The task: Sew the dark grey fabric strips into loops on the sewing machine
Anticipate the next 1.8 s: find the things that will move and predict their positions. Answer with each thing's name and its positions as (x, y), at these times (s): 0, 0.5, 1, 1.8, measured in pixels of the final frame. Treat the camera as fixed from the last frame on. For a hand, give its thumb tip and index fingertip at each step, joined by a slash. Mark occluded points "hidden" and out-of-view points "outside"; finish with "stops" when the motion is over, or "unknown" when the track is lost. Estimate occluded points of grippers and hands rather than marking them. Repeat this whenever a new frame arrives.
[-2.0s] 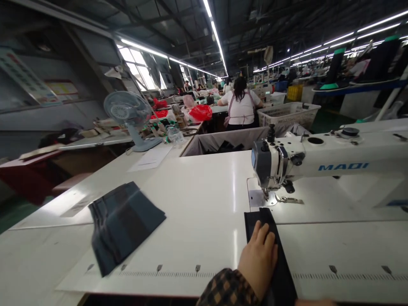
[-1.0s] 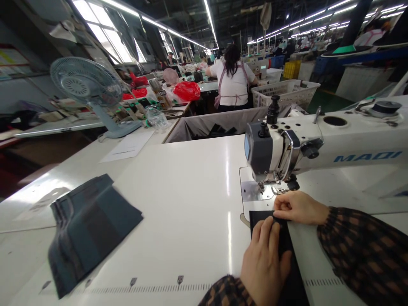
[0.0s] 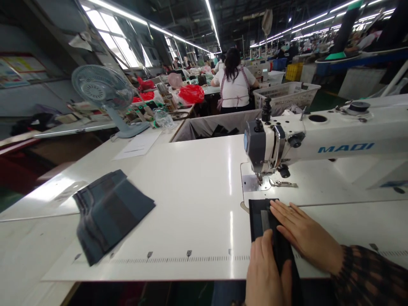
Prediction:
dark grey fabric strip with lighter grey lining: (275, 251) (288, 268) (276, 260) (281, 249)
left hand: (278, 261)/(271, 234) (282, 244)/(279, 248) (261, 228)/(258, 215) (265, 219)/(265, 205)

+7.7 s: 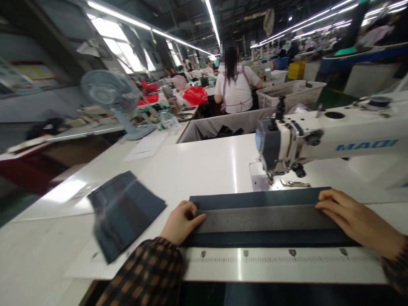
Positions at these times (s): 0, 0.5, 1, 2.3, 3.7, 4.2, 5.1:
dark grey fabric strip with lighter grey lining: (261, 219) (262, 229) (265, 226) (255, 216) (277, 241) (277, 225) (276, 216)
left hand: (204, 216)/(194, 218) (200, 221)/(194, 226) (202, 219)/(207, 218) (200, 207)/(209, 203) (276, 230)/(278, 226) (274, 233)/(278, 220) (276, 229)/(277, 212)

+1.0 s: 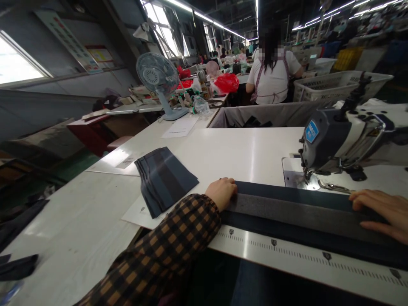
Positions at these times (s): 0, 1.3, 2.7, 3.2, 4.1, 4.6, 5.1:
dark grey fabric strip with lighter grey lining: (296, 217) (286, 205) (311, 233) (310, 219) (310, 210) (313, 210) (307, 234)
left hand: (233, 195)/(237, 196) (231, 185)/(239, 183) (311, 222)/(313, 220) (306, 225)/(312, 215) (308, 222)/(311, 207) (311, 221)/(313, 206) (291, 208)/(289, 198)
right hand: (363, 223)/(351, 205) (360, 214)/(349, 198) unknown

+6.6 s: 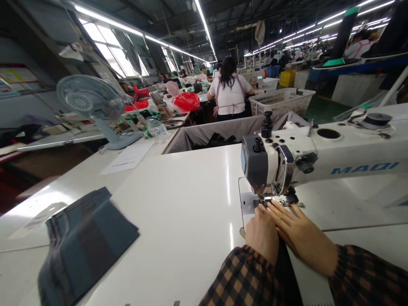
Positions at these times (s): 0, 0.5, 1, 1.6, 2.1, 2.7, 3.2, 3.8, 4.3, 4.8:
dark grey fabric strip with lighter grey lining: (284, 268) (283, 267) (292, 279) outside outside (298, 290) (300, 302) (287, 297) (291, 292) (293, 279)
right hand: (277, 229)/(264, 211) (276, 225)/(265, 209) (281, 230)/(267, 214) outside outside (319, 283)/(305, 261) (295, 274)/(278, 245) (288, 270)/(277, 240) (289, 258)/(274, 230) (286, 251)/(271, 229)

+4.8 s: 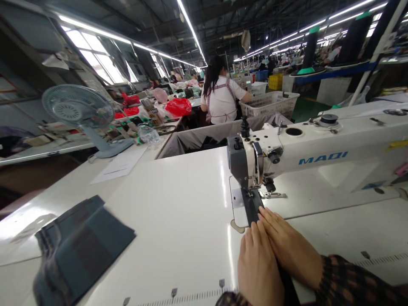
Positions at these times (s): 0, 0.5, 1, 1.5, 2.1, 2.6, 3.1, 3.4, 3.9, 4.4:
dark grey fabric strip with lighter grey lining: (275, 259) (267, 255) (262, 238) (259, 218) (252, 201) (256, 205) (257, 207) (255, 205) (255, 202) (253, 197)
left hand: (261, 250)/(262, 224) (254, 225)/(259, 229) (255, 229)/(258, 210) (254, 227)/(260, 207) (255, 234)/(262, 212) (256, 245)/(264, 223) (257, 245)/(265, 228) (258, 247)/(264, 231) (256, 229)/(262, 216) (252, 218)/(256, 208)
right hand: (271, 237)/(258, 219) (269, 239)/(259, 219) (268, 240)/(259, 219) (271, 237)/(257, 216) (269, 245)/(260, 218) (279, 248)/(265, 234) (283, 250)/(266, 238) (279, 246)/(263, 234) (276, 245)/(260, 235) (268, 218)/(255, 211)

